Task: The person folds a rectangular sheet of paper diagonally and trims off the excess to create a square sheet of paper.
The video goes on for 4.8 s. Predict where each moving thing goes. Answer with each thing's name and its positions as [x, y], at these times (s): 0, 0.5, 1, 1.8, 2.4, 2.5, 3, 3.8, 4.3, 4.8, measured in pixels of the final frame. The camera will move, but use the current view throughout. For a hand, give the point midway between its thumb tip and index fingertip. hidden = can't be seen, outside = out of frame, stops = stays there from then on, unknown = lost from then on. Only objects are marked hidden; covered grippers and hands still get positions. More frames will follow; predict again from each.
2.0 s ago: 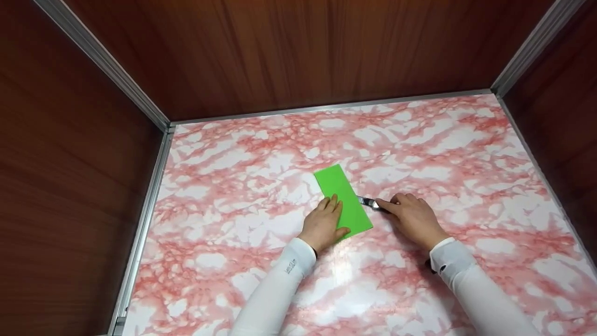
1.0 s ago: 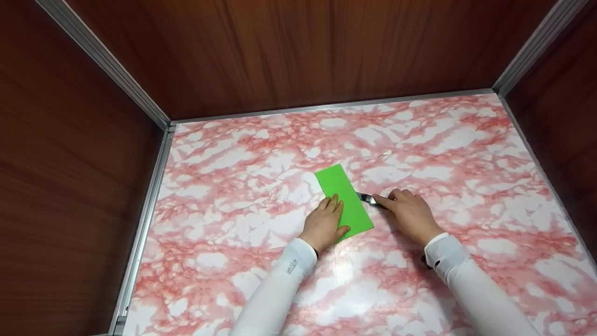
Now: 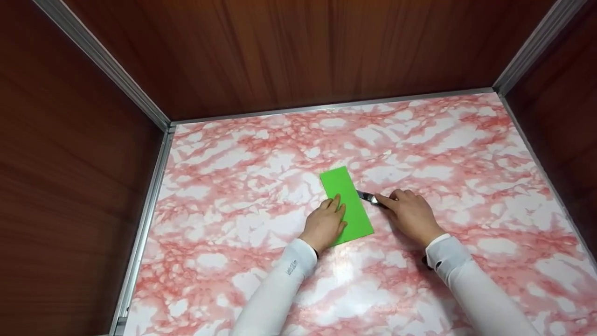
utility knife with silver and black handle: [373, 199] [373, 200] [373, 199] [376, 196] [374, 195] [373, 195] [370, 194] [374, 190] [369, 187] [367, 187]
right hand: [384, 201] [382, 201] [382, 200] [387, 198] [383, 196] [382, 195] [378, 194] [383, 191] [378, 187] [377, 186]

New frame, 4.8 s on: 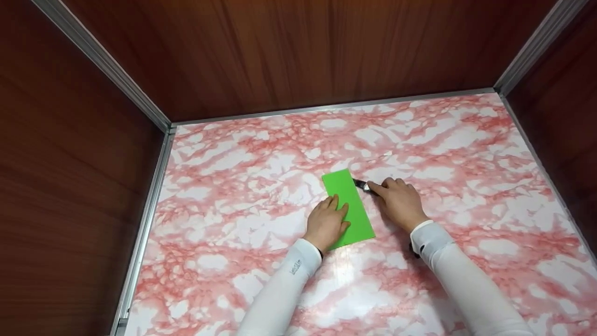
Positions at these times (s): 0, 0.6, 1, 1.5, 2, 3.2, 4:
utility knife with silver and black handle: [368, 188] [372, 185] [368, 184] [364, 182] [365, 181] [424, 173] [439, 170]
right hand: [377, 187] [381, 186] [377, 185] [374, 183] [374, 182] [431, 174] [447, 170]

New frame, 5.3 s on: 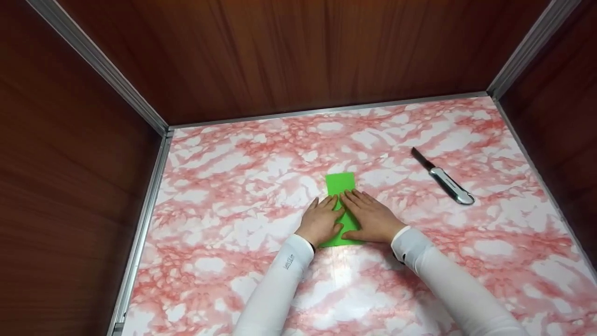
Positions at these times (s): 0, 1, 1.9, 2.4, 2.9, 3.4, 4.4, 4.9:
green paper sheet with diagonal fold: [336, 224] [333, 212] [340, 214] [345, 216] [343, 215] [341, 214] [347, 214] [345, 210]
narrow green paper strip: [342, 202] [346, 207] [394, 206] [392, 203] [401, 197] stops
left hand: [349, 214] [336, 221] unknown
right hand: [347, 213] [351, 214] [397, 211] [386, 201] [362, 199] [354, 196] [361, 192] [369, 190]

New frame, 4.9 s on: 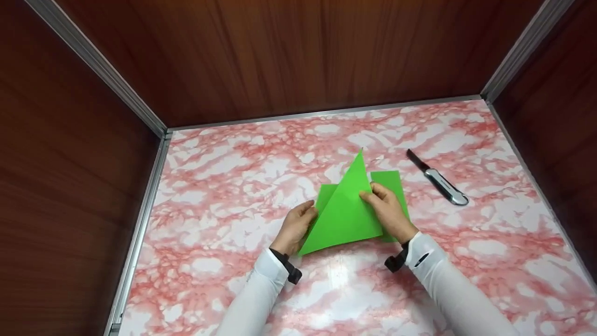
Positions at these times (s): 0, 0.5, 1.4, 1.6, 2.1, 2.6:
left hand: [320, 201] [300, 193] [301, 197] [301, 197] [301, 197] [310, 192]
right hand: [364, 190] [372, 195] [371, 203] [370, 203] [363, 190] [354, 195]

